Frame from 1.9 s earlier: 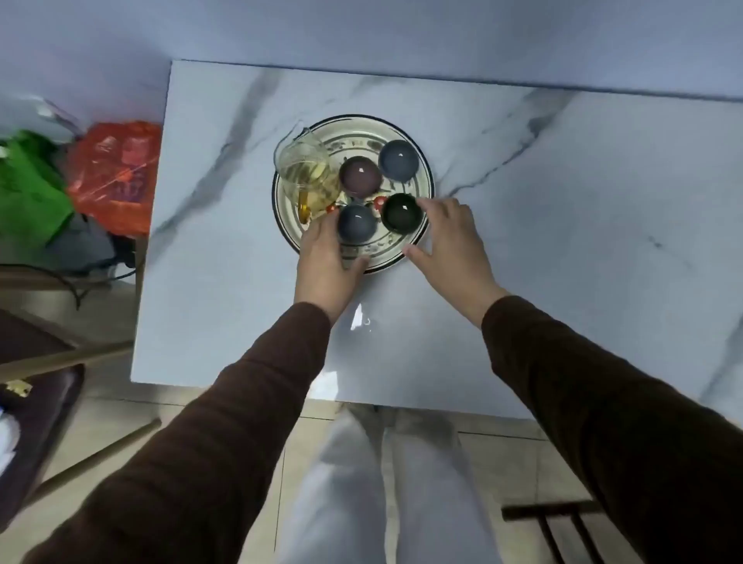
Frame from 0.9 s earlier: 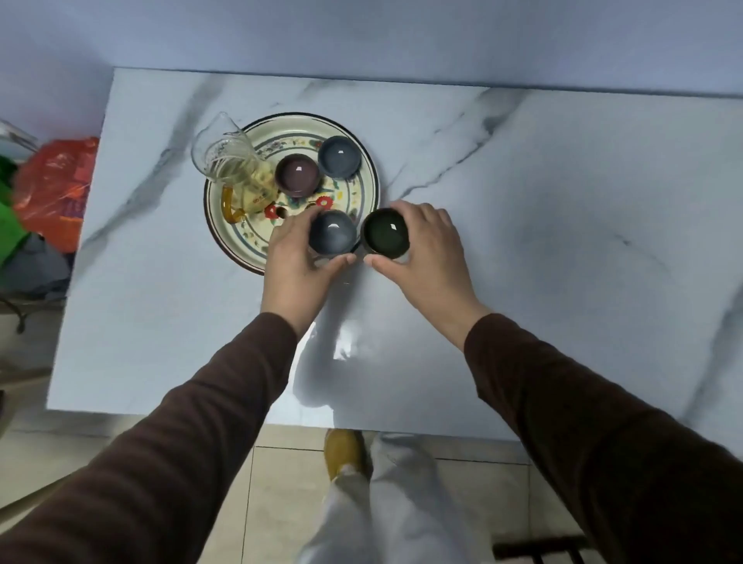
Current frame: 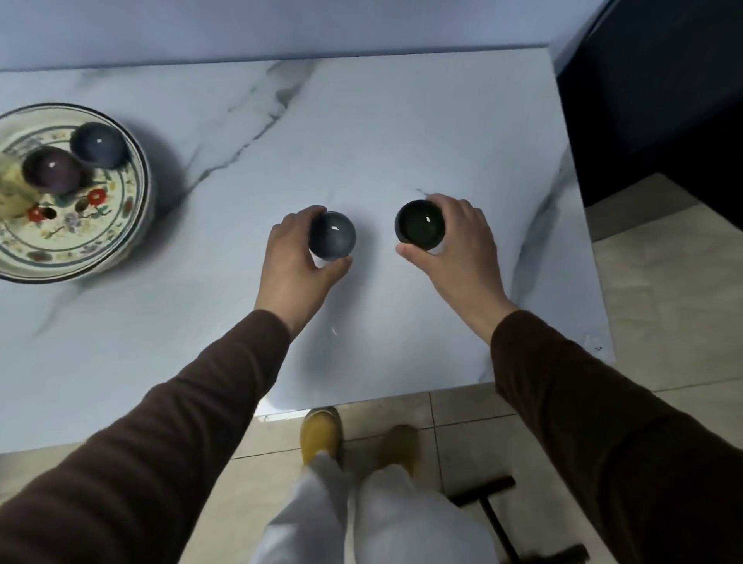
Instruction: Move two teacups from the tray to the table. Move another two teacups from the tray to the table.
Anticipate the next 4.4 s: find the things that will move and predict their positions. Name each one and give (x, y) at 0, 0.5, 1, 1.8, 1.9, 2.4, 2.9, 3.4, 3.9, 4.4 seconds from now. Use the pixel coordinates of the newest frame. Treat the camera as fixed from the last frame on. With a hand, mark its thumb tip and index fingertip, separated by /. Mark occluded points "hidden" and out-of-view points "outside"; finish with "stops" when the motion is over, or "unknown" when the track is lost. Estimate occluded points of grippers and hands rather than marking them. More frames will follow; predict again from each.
grey teacup: (332, 236) (385, 198) (399, 190) stops
dark green teacup: (419, 224) (459, 182) stops
maroon teacup: (52, 170) (52, 170) (52, 170) (52, 170) (52, 170) (52, 170) (52, 170) (52, 170) (55, 166) (67, 162)
blue teacup: (99, 145) (99, 145) (99, 145) (99, 145) (99, 145) (99, 145) (99, 145) (95, 146) (82, 131) (102, 133)
left hand: (348, 259)/(327, 212) (395, 221)/(380, 181) (406, 210)/(393, 171) (289, 252)/(268, 210) (246, 266)/(223, 221) (96, 255)/(47, 201) (74, 221)/(6, 182) (87, 199)/(17, 178) (80, 158)/(26, 177) (88, 162)/(35, 165)
right hand: (397, 245)/(427, 202) (446, 200)/(464, 166) (443, 198)/(461, 163) (355, 223)/(358, 184) (315, 240)/(319, 199) (175, 241)/(180, 203) (98, 191)/(112, 144) (94, 176)/(89, 119) (71, 157)/(88, 110) (93, 161)/(115, 116)

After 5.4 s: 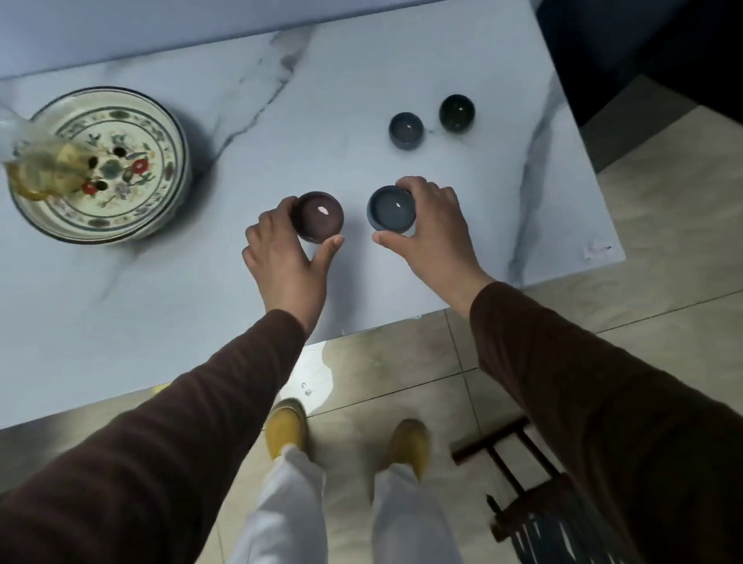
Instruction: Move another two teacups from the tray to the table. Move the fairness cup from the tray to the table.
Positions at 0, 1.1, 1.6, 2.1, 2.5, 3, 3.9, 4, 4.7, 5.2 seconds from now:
maroon teacup: (317, 216) (427, 178) stops
blue teacup: (391, 209) (475, 158) stops
glass fairness cup with amber handle: (41, 160) (41, 160) (41, 160) (41, 160) (41, 160) (41, 160) (41, 160) (41, 160) (50, 140) (246, 202)
left hand: (338, 233)/(299, 205) (446, 192)/(414, 170) (438, 191)/(408, 166) (409, 203)/(380, 178) (295, 259)/(266, 231) (146, 269)/(117, 242) (3, 215)/outside (7, 213)/outside (20, 204)/(12, 172) (188, 233)/(186, 197)
right hand: (376, 234)/(398, 190) (468, 177)/(479, 142) (465, 177)/(475, 143) (457, 176)/(459, 137) (344, 227)/(339, 188) (180, 232)/(179, 194) outside/(27, 182) outside/(22, 183) (27, 155)/(6, 172) (243, 228)/(241, 259)

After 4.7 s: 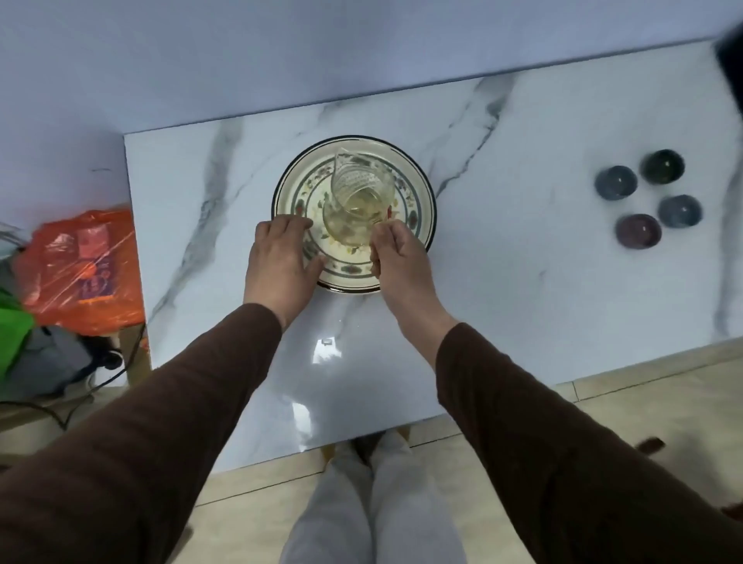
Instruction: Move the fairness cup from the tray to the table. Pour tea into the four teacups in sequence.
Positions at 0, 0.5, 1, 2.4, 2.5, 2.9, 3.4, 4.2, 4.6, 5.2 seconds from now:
glass fairness cup with amber handle: (360, 200) (563, 270) (725, 292) (708, 145) (700, 145) (680, 148) (685, 147) (683, 141) (690, 136) (693, 133)
left hand: (320, 259)/(307, 226) (500, 297)/(493, 260) (663, 322)/(654, 288) (653, 194)/(624, 163) (647, 197)/(619, 162) (630, 198)/(609, 164) stops
right hand: (377, 223)/(370, 241) (620, 309)/(609, 337) outside outside outside outside outside (734, 140)/(734, 143) (733, 136)/(742, 139) (736, 133)/outside

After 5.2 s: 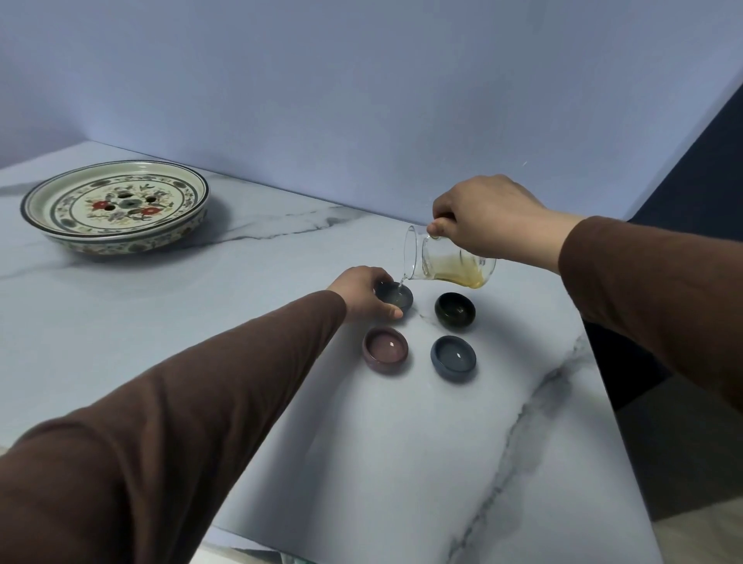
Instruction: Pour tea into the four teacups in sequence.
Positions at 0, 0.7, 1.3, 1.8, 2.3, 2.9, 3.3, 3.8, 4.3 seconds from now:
glass fairness cup with amber handle: (448, 256) (450, 271) (454, 304) (446, 328) (442, 329) (441, 316) (440, 312) (439, 311) (449, 323)
left hand: (400, 313)/(391, 286) (401, 314)/(390, 283) (398, 353)/(377, 308) (396, 373)/(379, 332) stops
right hand: (427, 219)/(447, 229) (455, 227)/(462, 245) (475, 262)/(473, 280) (450, 288)/(463, 301) (432, 290)/(451, 300) (427, 277)/(456, 285) (425, 275)/(453, 282) (422, 271)/(447, 278) (457, 282)/(466, 295)

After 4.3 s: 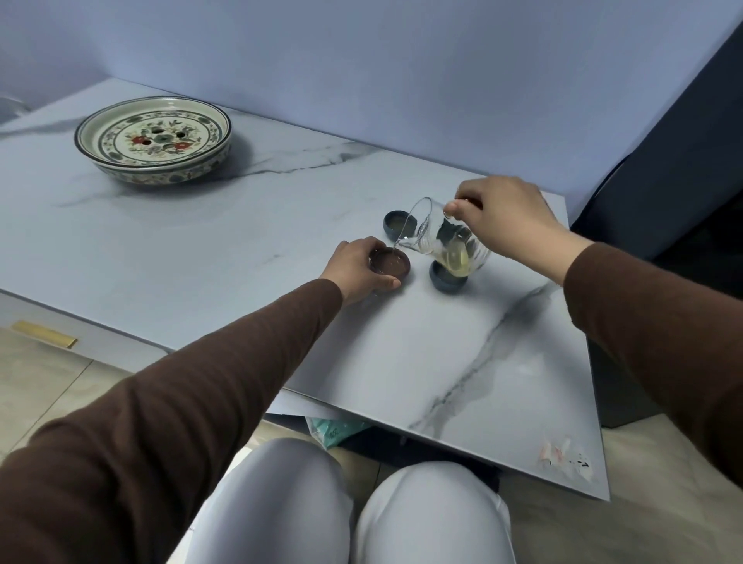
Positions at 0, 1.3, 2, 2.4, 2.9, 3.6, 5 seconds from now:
glass fairness cup with amber handle: (442, 237) (510, 209) (495, 195) (494, 192) (493, 189) (511, 216) (481, 248)
left hand: (398, 286)/(386, 254) (458, 249)/(455, 224) (458, 248)/(454, 225) (457, 247)/(454, 224) (458, 248)/(453, 227) (459, 245)/(455, 222) (457, 290)/(440, 266)
right hand: (450, 201)/(458, 213) (514, 175)/(517, 185) (494, 167)/(508, 174) (496, 161)/(512, 167) (495, 159)/(509, 164) (531, 181)/(527, 200) (491, 224)/(503, 232)

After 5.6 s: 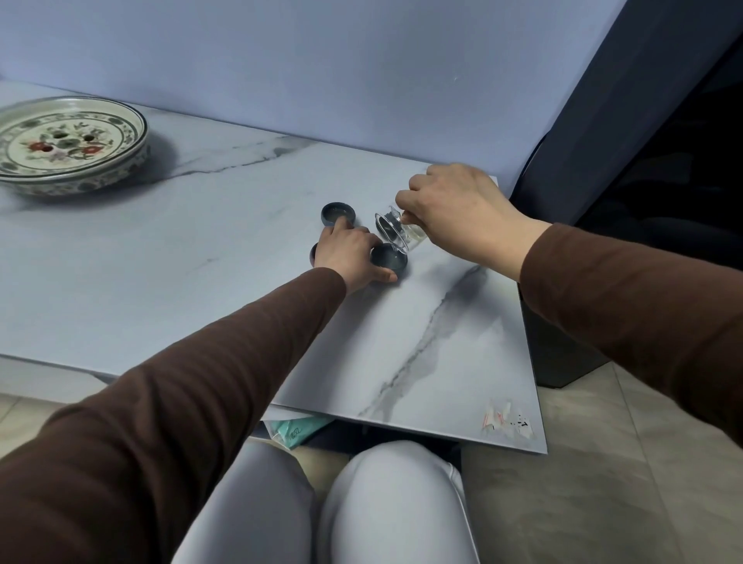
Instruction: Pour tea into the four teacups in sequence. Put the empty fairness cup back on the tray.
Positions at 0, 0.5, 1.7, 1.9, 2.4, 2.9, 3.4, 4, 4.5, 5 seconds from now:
glass fairness cup with amber handle: (403, 224) (399, 232) (405, 230) (429, 236) (443, 250) (389, 210) (346, 182) (101, 30) outside outside
left hand: (398, 275)/(380, 252) (398, 277)/(378, 256) (398, 276)/(380, 253) (397, 276)/(377, 253) (396, 273)/(375, 227) (333, 238)/(331, 216) (291, 213)/(291, 198) (9, 82)/(28, 79) outside outside
right hand: (407, 206)/(418, 208) (422, 210)/(414, 222) (416, 211)/(415, 221) (438, 210)/(448, 220) (468, 217)/(462, 235) (428, 179)/(418, 201) (382, 162)/(376, 180) (168, 19)/(155, 49) (8, 6)/outside (7, 50)/outside

